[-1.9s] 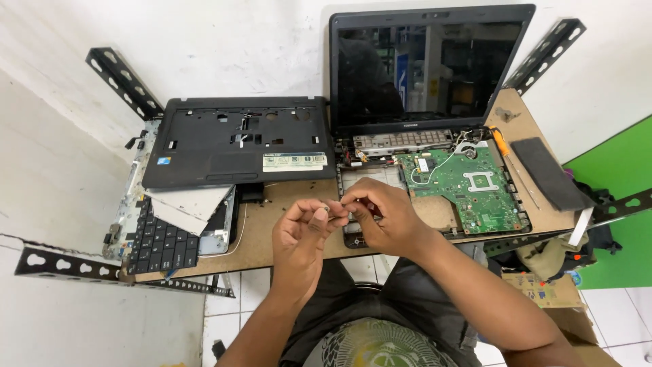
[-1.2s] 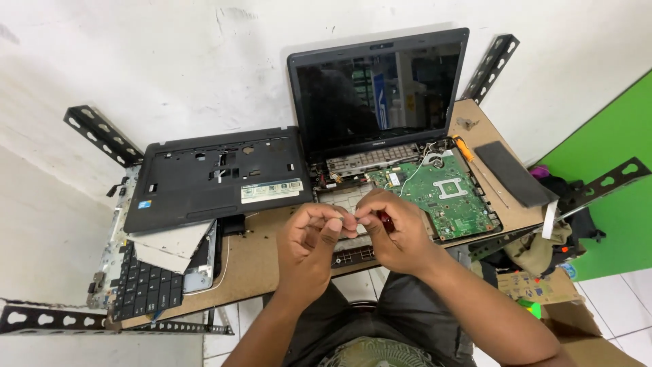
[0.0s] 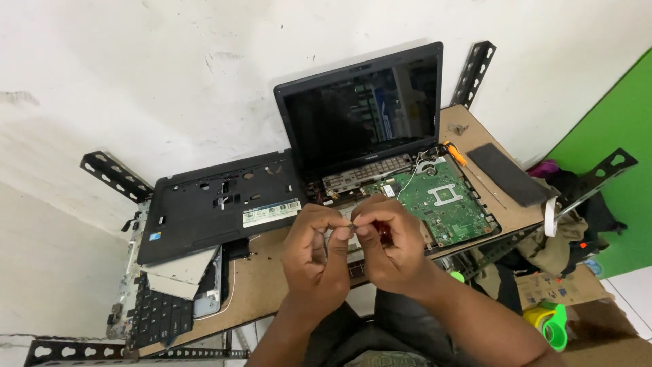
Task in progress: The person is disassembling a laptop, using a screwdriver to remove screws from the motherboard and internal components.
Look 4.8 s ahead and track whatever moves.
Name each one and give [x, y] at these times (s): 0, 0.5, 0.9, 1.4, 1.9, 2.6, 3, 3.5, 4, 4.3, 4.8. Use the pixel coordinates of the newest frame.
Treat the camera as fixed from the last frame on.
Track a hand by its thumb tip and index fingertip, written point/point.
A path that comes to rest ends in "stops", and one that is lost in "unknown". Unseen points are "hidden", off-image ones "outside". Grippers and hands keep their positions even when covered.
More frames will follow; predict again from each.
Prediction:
black laptop palmrest cover: [222, 205] [222, 205] [222, 205] [219, 198] [216, 194] [220, 193] [221, 191] [223, 195] stops
small silver metal piece: [349, 226] [286, 231] [259, 232] [245, 219] [235, 219] [237, 223] [241, 227] hidden hidden hidden hidden
left hand: [342, 226]/[347, 224] [278, 246]/[282, 249] [262, 235]/[260, 233] [242, 220]/[246, 220] [234, 222]/[240, 222] [236, 226]/[239, 227] [242, 228]/[242, 229] [257, 269]/[256, 273] [254, 277]/[253, 282] [255, 280]/[254, 285] [261, 281]/[261, 286]
right hand: [363, 228]/[359, 222] [344, 214]/[342, 217] [322, 244]/[318, 245] [321, 249]/[315, 242] [304, 236]/[296, 218] [276, 219]/[278, 222] [270, 220]/[261, 218] [275, 227]/[269, 222] [277, 224]/[266, 216] [276, 225]/[264, 214] [265, 227]/[253, 216]

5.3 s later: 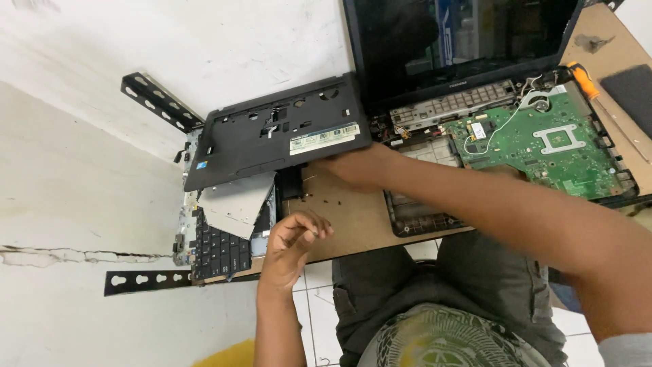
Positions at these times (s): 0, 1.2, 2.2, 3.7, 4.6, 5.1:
red-handled screwdriver: hidden hidden hidden hidden [542, 235] [516, 232]
small silver metal piece: hidden hidden hidden hidden [475, 218] [461, 215]
left hand: [313, 231]/[315, 235] [323, 224]/[324, 226] [420, 205]/[425, 197] [497, 223]/[490, 222] [472, 218]/[468, 213] [459, 217]/[457, 215]
right hand: [331, 174]/[311, 154] [361, 177]/[359, 179] [456, 161]/[441, 175] [524, 178]/[510, 169] [494, 219]/[491, 207] [468, 222]/[469, 206]

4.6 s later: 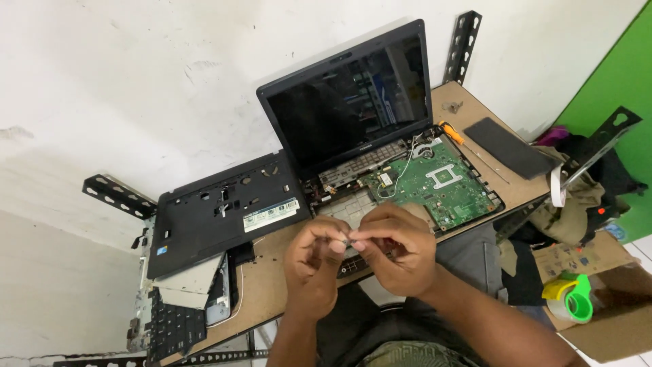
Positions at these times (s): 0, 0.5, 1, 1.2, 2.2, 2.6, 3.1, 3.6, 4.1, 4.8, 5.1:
red-handled screwdriver: [387, 246] [376, 248] hidden hidden [347, 221] [347, 226] [398, 220] [477, 211] [468, 212] [525, 183] [510, 184]
left hand: [340, 243]/[344, 241] [334, 244]/[339, 244] [260, 262]/[264, 261] [263, 264]/[268, 264] [271, 268]/[277, 269] [270, 269]/[274, 266] [267, 272]/[271, 270] [282, 249]/[288, 251] [286, 250]/[288, 248] [280, 253]/[278, 247] [277, 261]/[278, 247]
right hand: [355, 241]/[351, 233] [345, 247]/[341, 235] [304, 236]/[303, 237] [298, 240]/[300, 239] [301, 244]/[306, 250] [302, 245]/[310, 253] [344, 221]/[342, 217] [456, 191]/[453, 191] [447, 196]/[445, 193] [557, 161]/[551, 159] [507, 171]/[521, 160]

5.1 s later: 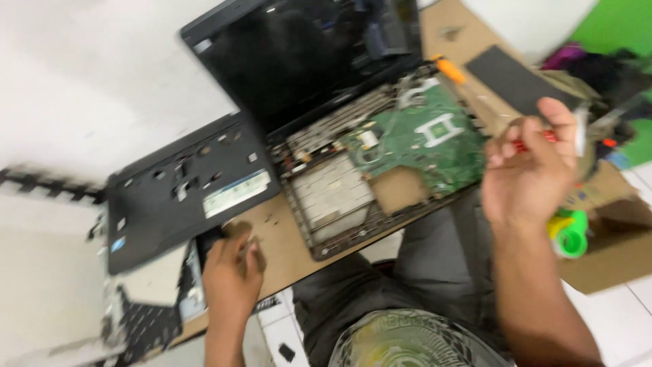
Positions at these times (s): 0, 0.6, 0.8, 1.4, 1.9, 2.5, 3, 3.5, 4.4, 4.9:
red-handled screwdriver: [528, 143] [449, 169] [437, 177] [429, 179] [427, 181] [449, 173] [454, 168] [456, 180] [441, 184] [452, 180]
left hand: [250, 247]/[251, 229] [241, 255]/[241, 236] [242, 251]/[247, 238] [251, 247]/[253, 243] [256, 247]/[255, 241] [254, 248]/[256, 245] [258, 244]/[257, 243] [268, 238]/[263, 234] [284, 237]/[275, 223] [283, 226]/[279, 212]
right hand: [526, 125]/[546, 109] [436, 166]/[464, 137] [426, 172]/[451, 146] [425, 171]/[442, 148] [427, 170]/[421, 158] [445, 172]/[411, 190] [453, 175]/[409, 206] [438, 169]/[415, 179] [423, 176]/[406, 188] [429, 173]/[423, 179]

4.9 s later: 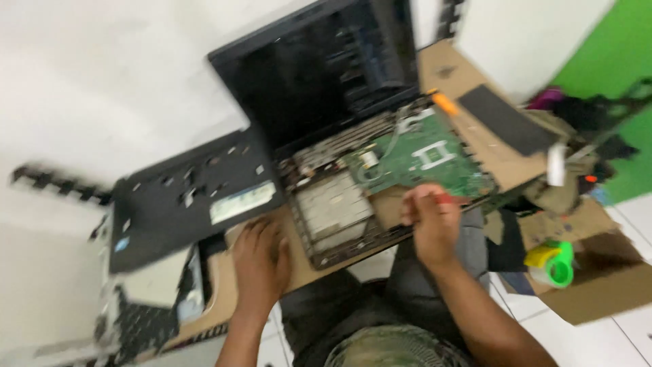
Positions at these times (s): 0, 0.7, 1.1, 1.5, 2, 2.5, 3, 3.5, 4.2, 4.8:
red-handled screwdriver: [440, 200] [429, 204] [428, 203] [425, 202] [395, 231] [399, 241] [392, 241] [388, 231] [379, 229] [381, 228]
tiny black screw: hidden hidden hidden hidden [328, 231] [345, 236] [333, 233] hidden hidden hidden
left hand: [282, 238]/[280, 225] [260, 243]/[262, 234] [263, 242]/[263, 238] [265, 244]/[270, 239] [327, 236]/[322, 226] [332, 236]/[332, 229] [324, 237]/[327, 233] [252, 245]/[260, 246] [257, 239]/[263, 237] [264, 240]/[265, 236]
right hand: [419, 193]/[415, 198] [415, 193]/[406, 203] [412, 194]/[404, 202] [411, 193]/[401, 203] [377, 229]/[377, 223] [382, 251]/[373, 240] [378, 249]/[370, 241] [370, 232]/[367, 229] [362, 228]/[360, 225] [362, 226]/[358, 225]

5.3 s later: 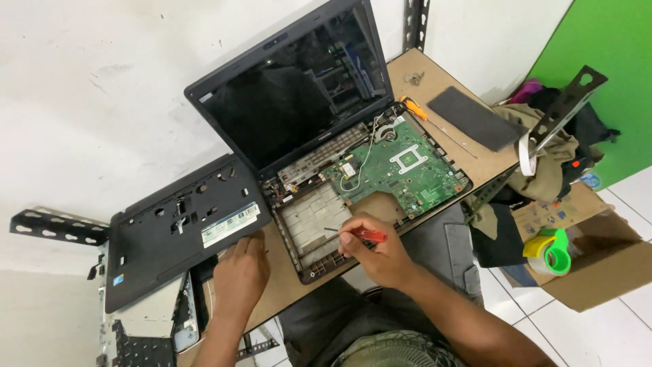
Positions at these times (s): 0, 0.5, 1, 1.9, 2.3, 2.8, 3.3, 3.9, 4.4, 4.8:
left hand: [253, 251]/[259, 251] [259, 249]/[259, 256] [256, 246]/[256, 243] [292, 263]/[296, 259] [301, 260]/[297, 260] [297, 262]/[294, 264] [300, 259]/[297, 259] [300, 252]/[297, 255] [298, 228]/[304, 216] [307, 216]/[309, 211]

